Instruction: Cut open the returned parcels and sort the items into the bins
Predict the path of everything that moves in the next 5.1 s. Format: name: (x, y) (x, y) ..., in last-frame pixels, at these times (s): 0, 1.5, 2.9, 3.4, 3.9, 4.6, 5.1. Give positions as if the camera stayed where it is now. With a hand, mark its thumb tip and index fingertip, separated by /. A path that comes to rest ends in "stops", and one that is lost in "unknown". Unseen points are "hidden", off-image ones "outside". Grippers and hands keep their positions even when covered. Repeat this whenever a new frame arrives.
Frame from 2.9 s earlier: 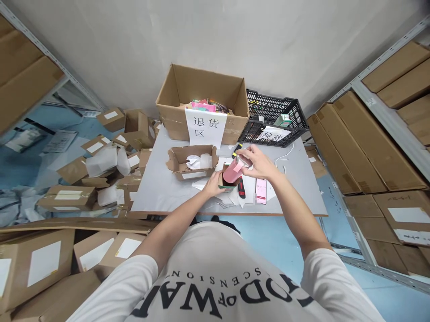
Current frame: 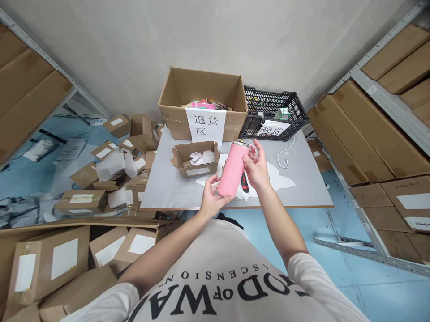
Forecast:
left hand: (233, 198)/(218, 177) (218, 189)/(226, 181) (230, 181)/(226, 162) (230, 183)/(225, 163) (229, 183)/(224, 163) (226, 184)/(228, 174) (226, 182)/(228, 174)
right hand: (245, 156)/(255, 139) (245, 155)/(241, 142) (242, 179)/(236, 161) (235, 176)/(230, 168) (229, 176)/(228, 174) (236, 187)/(235, 177) (240, 153)/(233, 154)

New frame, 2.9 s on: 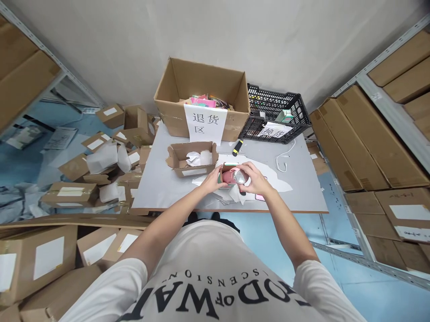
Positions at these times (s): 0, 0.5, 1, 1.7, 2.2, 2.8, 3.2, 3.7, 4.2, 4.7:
small green and white product box: (227, 175) (226, 173) (227, 173) (230, 177) (229, 178) (227, 179) (226, 181) (229, 179) (247, 158) (319, 103)
left hand: (228, 186)/(224, 166) (227, 187)/(223, 166) (227, 188)/(222, 166) (224, 188)/(226, 178) (224, 186)/(226, 178) (223, 186)/(223, 175) (225, 187)/(226, 176) (225, 188)/(227, 179) (218, 186)/(219, 172) (215, 180)/(213, 165)
right hand: (241, 186)/(236, 167) (233, 182)/(229, 173) (227, 180)/(225, 178) (233, 192)/(233, 181) (240, 157)/(233, 157) (234, 185)/(230, 181) (231, 190)/(228, 186) (230, 190)/(229, 180) (253, 158)/(255, 152) (321, 98)/(333, 95)

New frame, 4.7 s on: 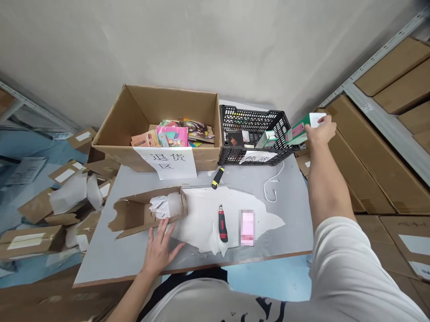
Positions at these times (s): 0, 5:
right hand: (306, 124)/(320, 120) outside

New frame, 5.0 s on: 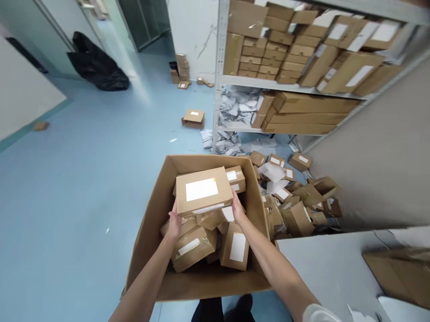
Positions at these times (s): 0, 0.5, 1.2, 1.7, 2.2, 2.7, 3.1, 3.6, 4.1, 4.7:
taped cardboard parcel with white labels: (204, 191) (316, 250) outside outside outside outside outside outside outside outside
left hand: (168, 213)/(181, 196) (254, 239)/(260, 218) outside outside outside outside outside outside outside outside
right hand: (241, 204)/(234, 191) outside/(330, 276) outside outside outside outside outside outside outside outside

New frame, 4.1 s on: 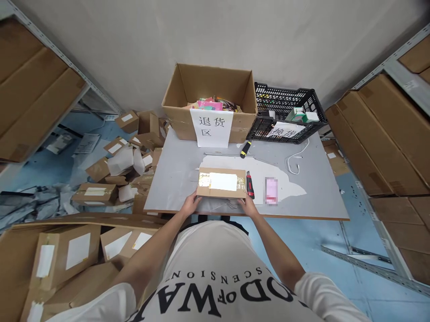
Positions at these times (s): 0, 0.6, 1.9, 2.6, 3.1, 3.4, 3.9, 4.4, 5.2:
red and black utility knife: (250, 185) (250, 185) (250, 185) (250, 185) (250, 185) (250, 185) (250, 185) (249, 182) (215, 173)
left hand: (203, 198)/(203, 190) (200, 189)/(201, 182) (201, 196)/(201, 188) (201, 175)/(201, 173) (201, 178)/(201, 177) (202, 178)/(201, 178) (206, 190)/(202, 177) (213, 204)/(214, 190) (212, 202)/(215, 189)
right hand: (238, 201)/(241, 188) (243, 188)/(242, 183) (237, 200)/(239, 187) (245, 175)/(245, 182) (240, 179)/(241, 187) (240, 179)/(240, 184) (253, 186)/(254, 184) (246, 190)/(250, 184) (223, 178)/(214, 169)

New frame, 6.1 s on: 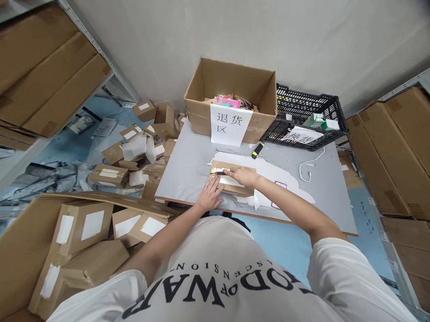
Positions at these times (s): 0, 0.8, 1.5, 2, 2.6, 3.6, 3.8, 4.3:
red and black utility knife: (227, 173) (243, 183) (290, 187) (303, 183) (296, 178) (288, 186) (287, 190) (292, 197)
left hand: (223, 200)/(225, 186) (222, 201)/(224, 186) (220, 193)/(225, 183) (224, 192)/(225, 180) (229, 191)/(231, 178) stops
right hand: (234, 177)/(223, 171) (244, 177)/(233, 175) (283, 186)/(267, 181) (276, 194)/(275, 184) (268, 197)/(268, 189) (269, 208)/(266, 199) (269, 211)/(265, 202) (280, 210)/(280, 201)

